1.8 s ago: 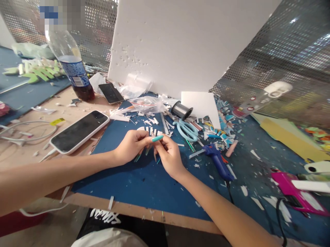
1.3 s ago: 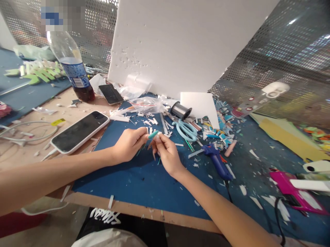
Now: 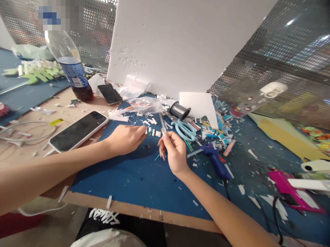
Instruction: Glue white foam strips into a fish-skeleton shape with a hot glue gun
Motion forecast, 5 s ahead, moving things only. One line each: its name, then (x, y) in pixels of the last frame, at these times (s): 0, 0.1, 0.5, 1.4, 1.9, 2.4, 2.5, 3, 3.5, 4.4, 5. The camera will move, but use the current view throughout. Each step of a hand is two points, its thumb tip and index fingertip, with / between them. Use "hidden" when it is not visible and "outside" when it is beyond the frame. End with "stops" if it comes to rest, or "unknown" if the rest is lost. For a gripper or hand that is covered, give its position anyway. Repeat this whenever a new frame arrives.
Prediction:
left hand: (144, 135)/(140, 138) (144, 141)/(140, 142) (144, 144)/(140, 145) (151, 130)/(144, 142) (151, 131)/(143, 143) (151, 131)/(144, 142) (151, 131)/(144, 142) (151, 131)/(144, 142) (151, 130)/(144, 142) (153, 135)/(143, 145) (150, 143)/(152, 135)
right hand: (163, 133)/(162, 144) (165, 133)/(164, 143) (164, 133)/(163, 143) (163, 136)/(161, 143) (159, 140)/(157, 146) (159, 139)/(157, 146) (159, 139)/(157, 146) (159, 139)/(157, 146) (157, 139)/(157, 146) (155, 138)/(153, 146) (172, 130)/(168, 140)

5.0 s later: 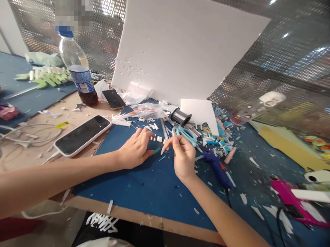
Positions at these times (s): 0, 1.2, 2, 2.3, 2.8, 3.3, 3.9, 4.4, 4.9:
left hand: (152, 148)/(153, 140) (154, 152)/(152, 153) (156, 137)/(150, 148) (157, 138)/(150, 149) (157, 139)/(150, 150) (157, 138)/(150, 149) (154, 138)/(148, 148) (151, 137)/(147, 147) (153, 143)/(144, 151)
right hand: (174, 136)/(169, 146) (173, 137)/(170, 147) (162, 147)/(160, 154) (162, 146)/(161, 153) (161, 146)/(160, 154) (159, 145)/(158, 154) (157, 143)/(157, 154) (157, 143)/(157, 154) (157, 146)/(154, 155)

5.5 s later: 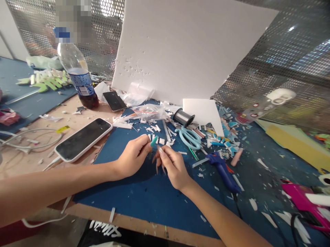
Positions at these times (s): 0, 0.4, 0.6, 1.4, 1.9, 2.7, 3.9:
left hand: (151, 142)/(144, 151) (149, 139)/(145, 145) (150, 142)/(145, 146) (150, 151)/(149, 153) (153, 141)/(148, 147) (157, 140)/(150, 150) (156, 140)/(150, 150)
right hand: (160, 150)/(158, 161) (163, 147)/(162, 157) (167, 145)/(165, 155) (168, 143)/(166, 154) (170, 144)/(168, 155) (161, 151)/(161, 160) (161, 151)/(161, 160)

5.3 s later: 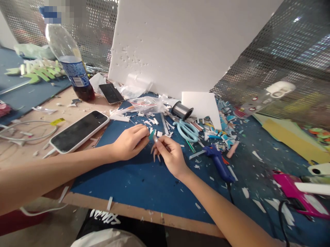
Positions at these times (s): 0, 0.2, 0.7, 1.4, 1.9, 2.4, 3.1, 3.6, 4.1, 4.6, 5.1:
left hand: (148, 135)/(144, 142) (151, 144)/(147, 146) (150, 153)/(149, 155) (151, 129)/(144, 140) stops
right hand: (156, 140)/(155, 149) (164, 136)/(161, 146) (169, 134)/(165, 144) (166, 138)/(162, 148) (158, 141)/(156, 151) stops

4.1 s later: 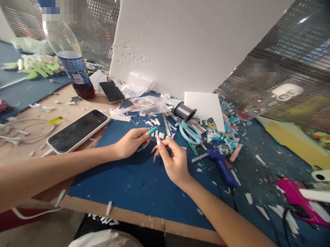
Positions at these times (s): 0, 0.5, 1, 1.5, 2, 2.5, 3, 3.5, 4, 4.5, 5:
left hand: (154, 132)/(147, 142) (154, 131)/(146, 142) (156, 132)/(147, 142) (153, 133)/(144, 142) (152, 135)/(144, 142) (152, 136)/(142, 144) (151, 139)/(143, 146) (149, 136)/(143, 144) (149, 137)/(142, 146) stops
right hand: (159, 143)/(158, 153) (159, 143)/(158, 153) (159, 143)/(158, 153) (156, 143)/(157, 154) (154, 143)/(156, 156) (156, 141)/(155, 152) (160, 140)/(151, 149) (189, 135)/(160, 139) (169, 140)/(159, 148) (171, 139)/(177, 157) (162, 140)/(167, 155)

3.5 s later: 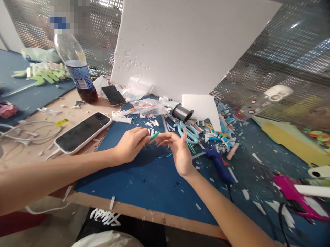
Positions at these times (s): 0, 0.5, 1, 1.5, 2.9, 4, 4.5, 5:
clear plastic zip bag: (147, 107) (147, 107) (147, 107) (147, 107) (147, 107) (156, 105) (152, 108) (153, 110)
left hand: (149, 135)/(143, 143) (149, 136)/(143, 145) (151, 138)/(144, 143) (151, 139)/(145, 143) (152, 136)/(146, 144) (145, 109)/(158, 105) (138, 112)/(143, 114) (140, 116)/(139, 120)
right hand: (185, 133)/(159, 138) (167, 138)/(159, 147) (169, 139)/(175, 155) (161, 139)/(165, 153) (156, 138)/(156, 152) (163, 136)/(160, 148) stops

